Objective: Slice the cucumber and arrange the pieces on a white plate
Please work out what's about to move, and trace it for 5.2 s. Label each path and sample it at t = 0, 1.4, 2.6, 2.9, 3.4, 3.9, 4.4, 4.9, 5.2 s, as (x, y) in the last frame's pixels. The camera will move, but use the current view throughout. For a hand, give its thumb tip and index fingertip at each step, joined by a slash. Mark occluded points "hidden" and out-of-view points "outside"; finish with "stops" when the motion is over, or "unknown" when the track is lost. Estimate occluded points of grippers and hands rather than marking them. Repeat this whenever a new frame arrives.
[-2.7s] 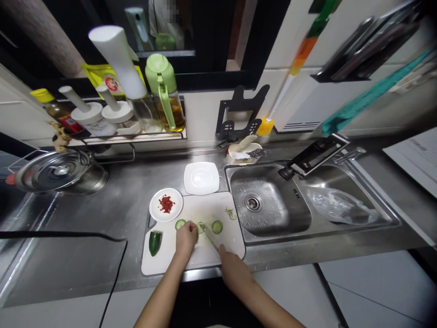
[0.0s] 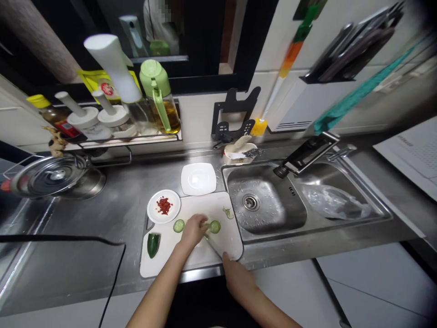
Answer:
kitchen knife with black handle: (219, 251) (217, 252) (213, 242) (212, 243) (217, 250) (218, 251) stops
thin cucumber slice: (212, 226) (201, 228) (199, 228) (199, 228) (199, 228) (181, 225) stops
left hand: (205, 225)/(206, 221) (196, 227)/(197, 230) (193, 226)/(196, 229) (193, 226)/(196, 229) (194, 227)/(196, 229) (176, 228)/(177, 228) (178, 226)/(179, 226) (212, 224)/(215, 219) (212, 225)/(215, 222)
right hand: (235, 272)/(224, 254) (237, 273)/(224, 257) (226, 257)/(216, 245) (224, 259)/(215, 245) (236, 271)/(224, 252) (238, 272)/(225, 253) (238, 272)/(225, 253) (237, 271)/(225, 254) (236, 269)/(225, 257)

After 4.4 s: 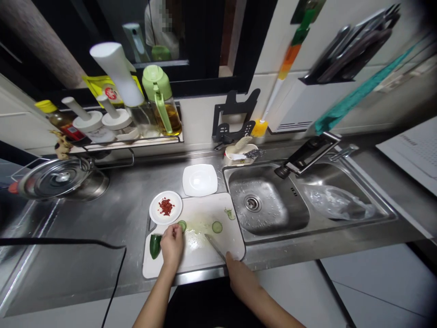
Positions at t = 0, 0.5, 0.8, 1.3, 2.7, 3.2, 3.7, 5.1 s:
kitchen knife with black handle: (221, 251) (222, 253) (222, 253) (221, 250) (215, 242) (215, 242) (221, 251) (223, 254)
thin cucumber slice: (217, 227) (218, 228) (218, 228) (206, 225) (201, 228) (202, 228) (203, 229) (182, 226)
left hand: (180, 227)/(181, 227) (214, 225)/(217, 220) (214, 226)/(217, 223) (202, 224)/(203, 226) (195, 227)/(198, 229) (195, 227)/(198, 229) (200, 225)/(200, 226) (176, 226)/(177, 226)
right hand: (240, 273)/(227, 254) (239, 272)/(228, 255) (239, 270)/(228, 258) (240, 272)/(227, 254) (228, 257)/(219, 246) (227, 259)/(218, 244) (241, 271)/(227, 252) (239, 270)/(229, 261)

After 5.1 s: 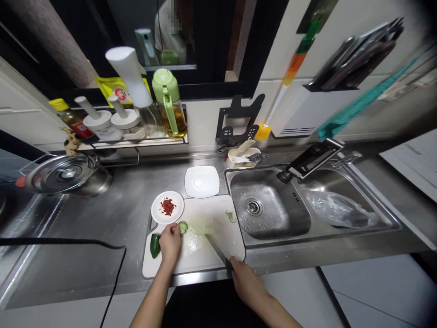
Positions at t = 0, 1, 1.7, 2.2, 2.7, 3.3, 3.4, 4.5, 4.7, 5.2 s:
kitchen knife with black handle: (223, 256) (230, 222) (231, 227) stops
square white plate: (202, 181) (202, 181) (202, 181) (203, 181) (204, 182) (206, 183) (207, 191) (210, 220) stops
left hand: (177, 226)/(177, 226) (183, 242)/(183, 235) (183, 227)/(181, 220) (190, 186)/(186, 185) (190, 190)/(187, 185) (192, 190)/(188, 186) (193, 199)/(189, 196) (193, 230)/(189, 223) (193, 230)/(189, 222) (178, 232)/(176, 226)
right hand: (238, 273)/(229, 264) (236, 248)/(233, 230) (230, 224)/(228, 213) (223, 185)/(222, 180) (222, 187)/(220, 182) (226, 188)/(222, 184) (229, 196)/(224, 191) (235, 226)/(229, 220) (234, 225)/(229, 220) (231, 234)/(228, 221)

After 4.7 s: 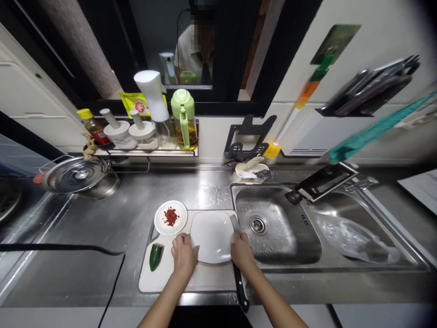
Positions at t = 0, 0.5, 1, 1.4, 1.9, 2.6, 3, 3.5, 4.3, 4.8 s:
thin cucumber slice: (184, 241) (184, 241) (183, 240) (184, 240) (200, 245) (206, 242) (209, 235) (212, 224) stops
left hand: (194, 245)/(190, 235) (178, 246)/(177, 239) (178, 244)/(179, 243) (181, 243)/(181, 244) (197, 245)/(196, 245) (207, 236)/(202, 241) (209, 230)/(207, 230) (208, 218)/(208, 221) (207, 221)/(211, 218) (207, 228)/(212, 219)
right hand: (237, 245)/(232, 238) (233, 254)/(230, 239) (231, 256)/(229, 241) (227, 253)/(223, 241) (204, 243)/(200, 244) (210, 244)/(208, 248) (214, 238)/(212, 242) (218, 226)/(216, 226) (219, 228)/(215, 229) (219, 240)/(211, 230)

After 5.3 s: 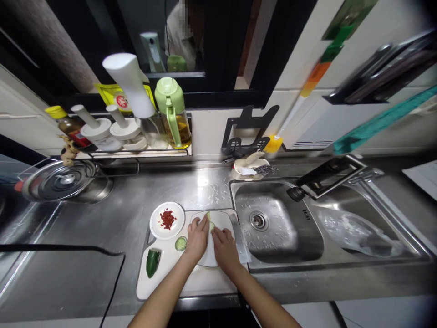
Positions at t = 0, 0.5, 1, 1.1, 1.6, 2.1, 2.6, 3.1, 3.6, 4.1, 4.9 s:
thin cucumber slice: (181, 243) (181, 243) (181, 243) (181, 243) (181, 244) (181, 244) (181, 246) (196, 247) (205, 248) (208, 233) (211, 219)
left hand: (205, 230)/(210, 218) (200, 229)/(206, 220) (176, 247)/(175, 239) (176, 248)/(176, 241) (176, 248)/(177, 248) (174, 247)/(177, 244) (179, 249)/(178, 250) (195, 245)/(194, 244) (203, 237)/(204, 240) (204, 230)/(201, 229) (202, 224)/(203, 222)
right hand: (219, 242)/(211, 231) (219, 241)/(211, 231) (218, 248)/(212, 239) (218, 250)/(211, 241) (216, 255)/(209, 246) (212, 256)/(205, 249) (211, 256)/(203, 250) (201, 244)/(198, 246) (208, 245)/(206, 246) (217, 232)/(214, 234) (215, 215)/(214, 219)

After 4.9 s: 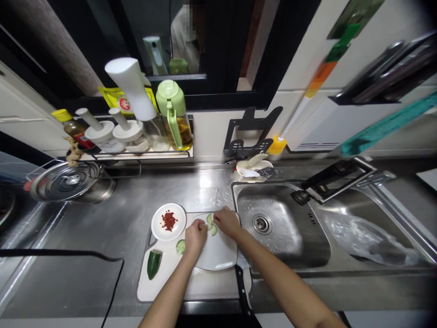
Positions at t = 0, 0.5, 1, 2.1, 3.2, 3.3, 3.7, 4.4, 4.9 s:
thin cucumber slice: (181, 247) (181, 247) (181, 247) (183, 246) (183, 246) (184, 246) (198, 249) (205, 254) (217, 244)
left hand: (203, 226)/(204, 224) (204, 226)/(205, 226) (203, 228)/(205, 226) (180, 244)/(181, 242) (179, 249)/(181, 249) (182, 250)/(183, 250) (192, 252)/(194, 253) (202, 243)/(205, 247) (215, 244)/(213, 240)
right hand: (217, 218)/(216, 222) (214, 218)/(215, 220) (221, 226)/(218, 225) (221, 238)/(216, 234) (213, 253)/(206, 248) (209, 251)/(202, 245) (203, 247)/(198, 245) (210, 253)/(206, 252) (227, 241)/(223, 242)

